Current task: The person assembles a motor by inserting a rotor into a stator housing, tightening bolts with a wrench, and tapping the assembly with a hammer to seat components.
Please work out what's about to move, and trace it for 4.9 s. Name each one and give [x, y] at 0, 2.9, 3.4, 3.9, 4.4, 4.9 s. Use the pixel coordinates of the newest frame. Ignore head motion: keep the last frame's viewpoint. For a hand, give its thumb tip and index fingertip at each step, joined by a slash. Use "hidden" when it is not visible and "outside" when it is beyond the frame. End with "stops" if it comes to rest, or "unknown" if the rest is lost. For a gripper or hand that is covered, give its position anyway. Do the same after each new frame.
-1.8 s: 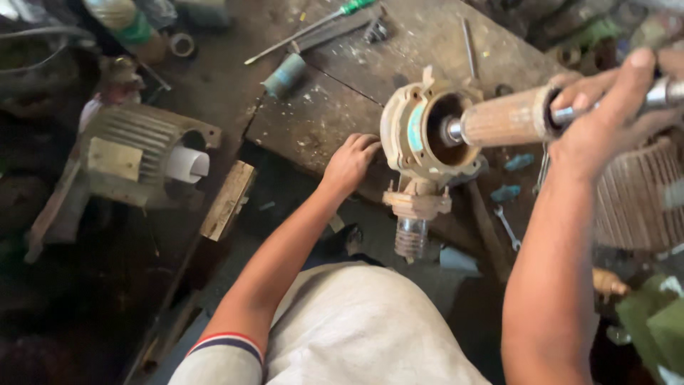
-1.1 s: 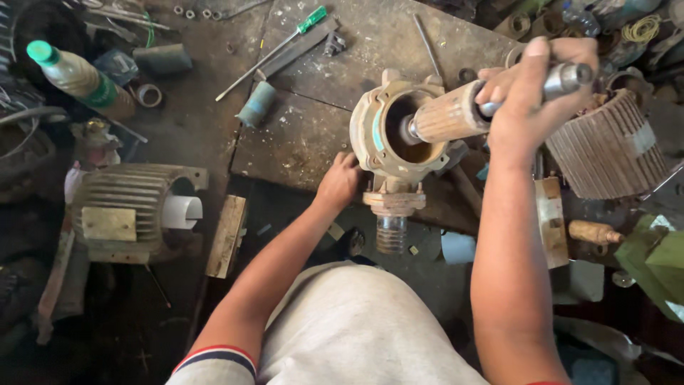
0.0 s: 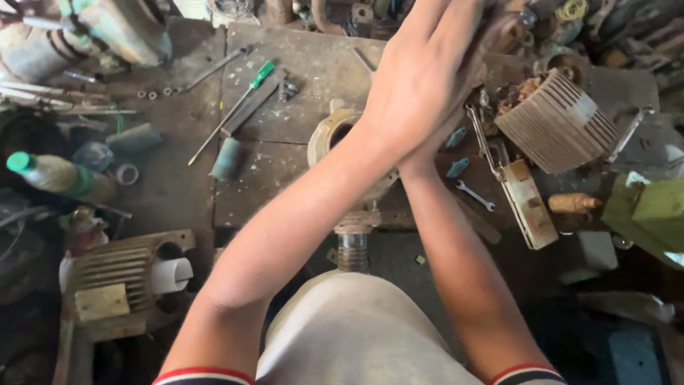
pump housing with rotor and shaft: [348, 139] [380, 149] [403, 153] stops
right hand: [400, 79]/[440, 70] [394, 184]/[408, 175] [396, 183]/[410, 174] [393, 183]/[405, 173] stops

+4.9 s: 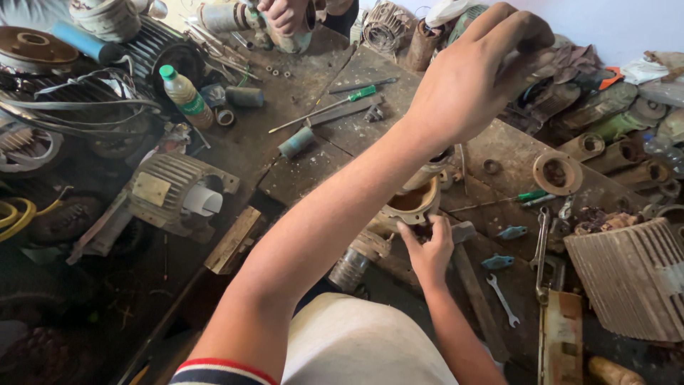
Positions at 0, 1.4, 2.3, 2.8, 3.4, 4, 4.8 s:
left hand: [546, 58]/[538, 39] [539, 61]/[534, 38] [544, 61]/[539, 41] [553, 63]/[542, 42] [553, 112]/[554, 12] [547, 94]/[543, 21] [538, 104]/[522, 45]
right hand: [404, 225]/[424, 225] [405, 226]/[423, 228] [405, 225]/[423, 225] [408, 225]/[424, 225] [533, 122]/[551, 109] [445, 174]/[448, 173] [440, 194]/[443, 181]

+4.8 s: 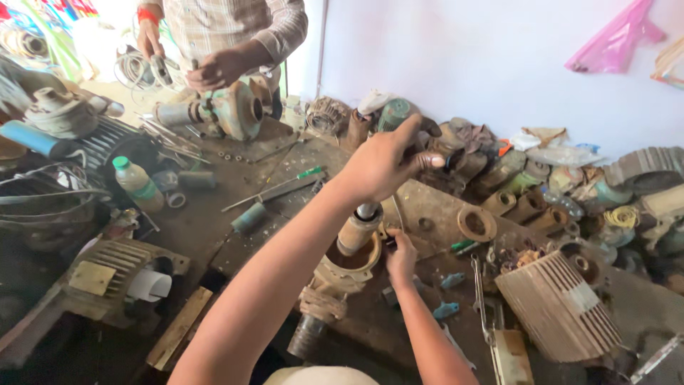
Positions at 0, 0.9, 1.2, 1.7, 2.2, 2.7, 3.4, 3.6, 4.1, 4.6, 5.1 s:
left hand: [437, 162]/[420, 122] [435, 157]/[421, 111] [441, 158]/[426, 117] [441, 158]/[425, 114] [442, 160]/[425, 117] [443, 161]/[427, 118] [444, 157]/[428, 115] [442, 157]/[425, 110] [443, 156]/[425, 111] [443, 155]/[430, 119] [445, 152]/[433, 118]

